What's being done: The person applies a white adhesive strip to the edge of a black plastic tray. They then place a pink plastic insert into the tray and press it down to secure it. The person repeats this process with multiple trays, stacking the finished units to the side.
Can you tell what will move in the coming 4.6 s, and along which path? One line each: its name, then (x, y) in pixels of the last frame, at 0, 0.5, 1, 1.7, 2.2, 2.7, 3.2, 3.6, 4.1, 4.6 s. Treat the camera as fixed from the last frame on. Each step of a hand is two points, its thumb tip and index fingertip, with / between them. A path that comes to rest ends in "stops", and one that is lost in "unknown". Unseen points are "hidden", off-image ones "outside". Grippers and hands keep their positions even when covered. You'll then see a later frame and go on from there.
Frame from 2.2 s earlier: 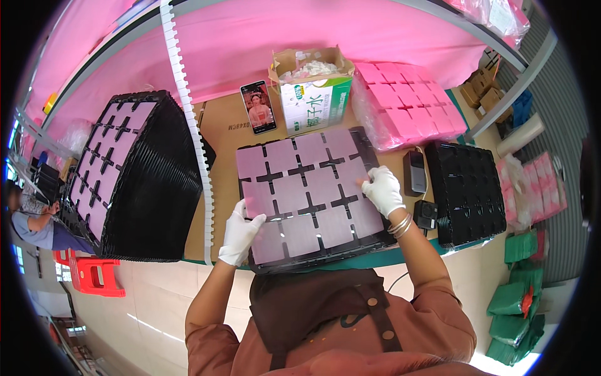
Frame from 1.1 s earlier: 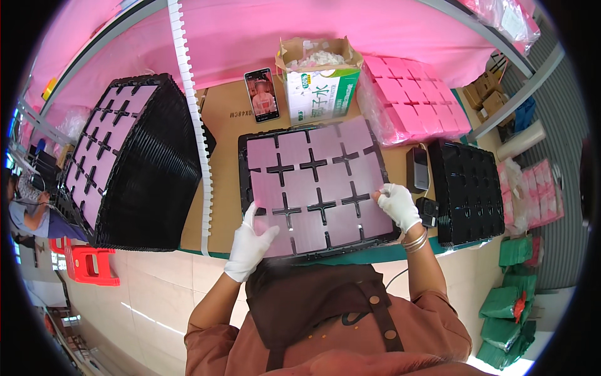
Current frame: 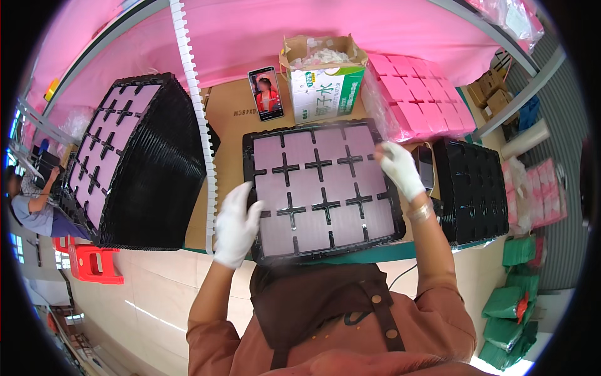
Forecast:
pink slotted insert sheet: (322, 188) (322, 188) (320, 189) (210, 148) (111, 135) (101, 151) stops
black plastic tray: (322, 190) (322, 190) (320, 190) (215, 150) (115, 135) (103, 152) stops
long white adhesive tab strip: (202, 122) (202, 122) (202, 122) (202, 122) (202, 122) (202, 122) (214, 124) (205, 136) (200, 141) (211, 132)
left hand: (261, 204)/(249, 185) (284, 207)/(270, 176) (254, 236)/(243, 222) (148, 261)/(121, 237) (86, 218)/(76, 211) (129, 227)/(118, 221) (221, 204)/(225, 204) (220, 202)/(222, 198) (234, 205)/(239, 201) (251, 208)/(256, 211)
right hand: (376, 155)/(377, 149) (377, 154)/(373, 154) (395, 200)/(401, 195) (416, 216)/(400, 175) (337, 243)/(333, 233) (334, 235)/(330, 226) (298, 221)/(296, 220) (245, 226)/(248, 222) (258, 197)/(257, 195) (267, 155)/(274, 148)

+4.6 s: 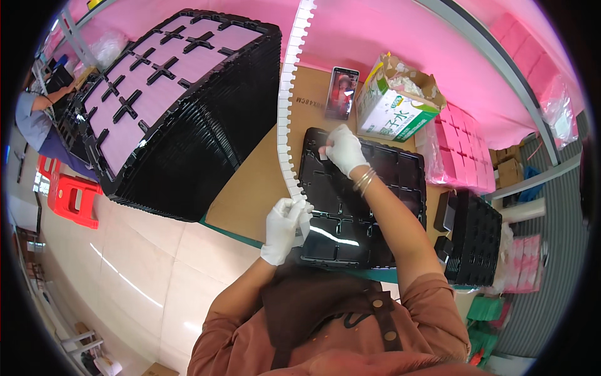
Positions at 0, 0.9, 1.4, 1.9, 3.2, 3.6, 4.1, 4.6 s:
long white adhesive tab strip: (285, 108) (296, 105) (309, 95) (311, 98) (301, 117) (298, 119) (303, 103) (307, 119)
left hand: (301, 201)/(303, 205) (307, 200)/(310, 201) (306, 193)/(307, 196) (306, 195)/(306, 200) (300, 184)/(304, 185) (302, 187)/(307, 187) (316, 194)/(323, 189) (304, 195)/(308, 197)
right hand: (323, 152)/(332, 148) (316, 214)/(317, 210) (416, 168)/(413, 166) (406, 169)/(411, 165) (317, 235)/(321, 231) (317, 234)/(323, 224) (321, 208)/(325, 207) (417, 234)/(419, 231)

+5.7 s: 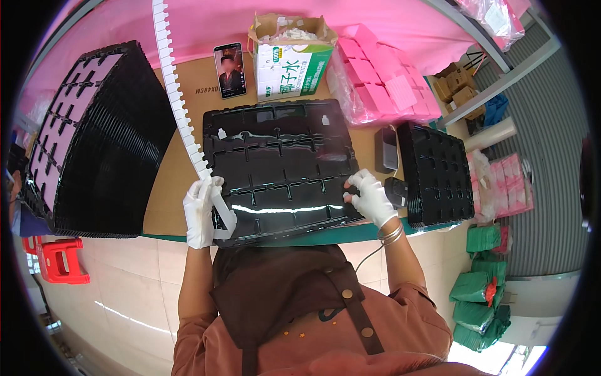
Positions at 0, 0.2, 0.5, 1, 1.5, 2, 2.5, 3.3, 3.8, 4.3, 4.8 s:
long white adhesive tab strip: (177, 102) (177, 102) (179, 106) (178, 108) (179, 111) (179, 114) stops
right hand: (352, 196)/(350, 189) (350, 194)/(349, 189) (353, 198)/(352, 195) (354, 199)/(354, 193) (356, 203)/(355, 198) (355, 196)/(354, 191) (358, 203)/(356, 199) (352, 200)/(353, 194) (350, 196)/(353, 191) (351, 194)/(352, 191) (364, 202)/(361, 197)

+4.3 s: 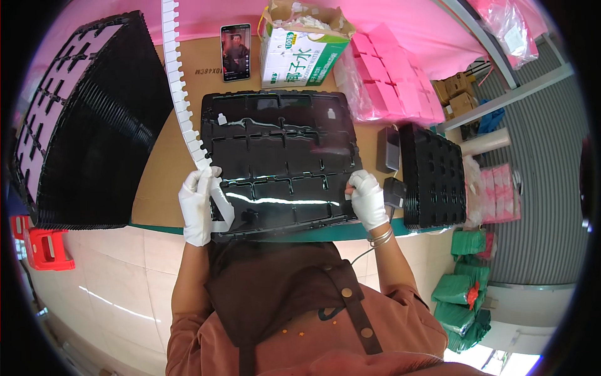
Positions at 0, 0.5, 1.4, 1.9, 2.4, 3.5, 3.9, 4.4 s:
long white adhesive tab strip: (179, 99) (179, 97) (174, 51) (173, 56) (172, 62) (185, 70) (184, 71) (180, 74)
left hand: (208, 170)/(216, 173) (208, 171)/(216, 173) (212, 174)/(217, 176) (211, 173)/(216, 176) (210, 174)/(217, 178) (221, 172)/(225, 175) (220, 171)/(224, 173) (212, 167)/(220, 171)
right hand: (351, 192)/(352, 189) (364, 201)/(362, 197) (344, 110)/(337, 108) (334, 112)/(330, 111) (344, 116)/(339, 116) (238, 115)/(232, 114) (235, 116)/(232, 117) (303, 25)/(301, 20)

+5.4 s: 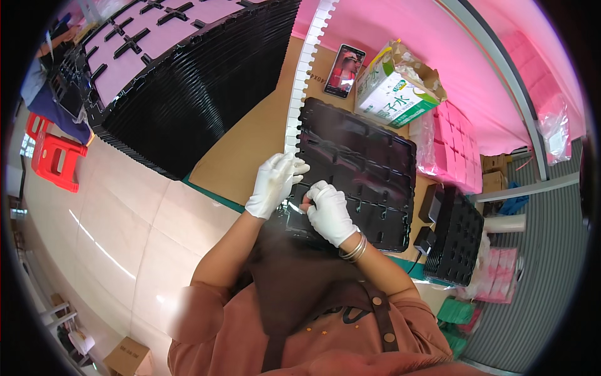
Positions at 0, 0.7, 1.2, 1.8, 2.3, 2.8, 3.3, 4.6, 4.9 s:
long white adhesive tab strip: (300, 85) (298, 86) (295, 87) (294, 88) (290, 87) (289, 89) (288, 89) stops

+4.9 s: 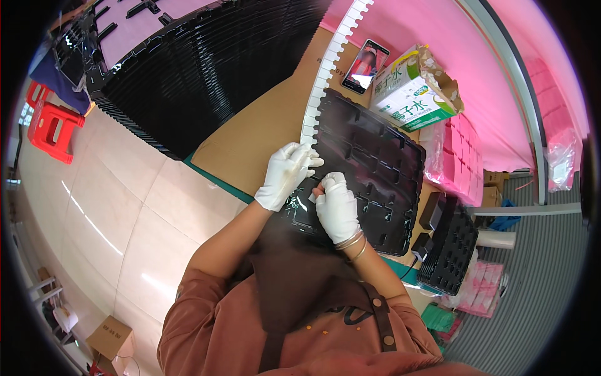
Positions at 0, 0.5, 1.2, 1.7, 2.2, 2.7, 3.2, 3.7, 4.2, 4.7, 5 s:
long white adhesive tab strip: (323, 75) (321, 74) (385, 60) (434, 53) (507, 109) stops
pink slotted insert sheet: (464, 157) (464, 157) (464, 157) (464, 157) (464, 157) (468, 159) (437, 176) (367, 170) (373, 177) stops
left hand: (306, 145)/(312, 151) (307, 145)/(312, 151) (290, 149)/(292, 152) (297, 157)/(297, 142) (423, 174)/(414, 173) (440, 162)/(433, 171) (400, 177)/(393, 176) (318, 163)/(304, 157) (318, 187)/(313, 164) (313, 186)/(307, 161) (314, 194)/(307, 158)
right hand: (318, 192)/(322, 190) (316, 202)/(320, 198) (454, 97)/(452, 89) (445, 171)/(457, 169) (447, 162)/(445, 165) (472, 163)/(468, 162) (402, 217)/(399, 210) (399, 186)/(405, 188) (404, 198)/(409, 196) (398, 214)/(409, 205) (400, 215)/(412, 205)

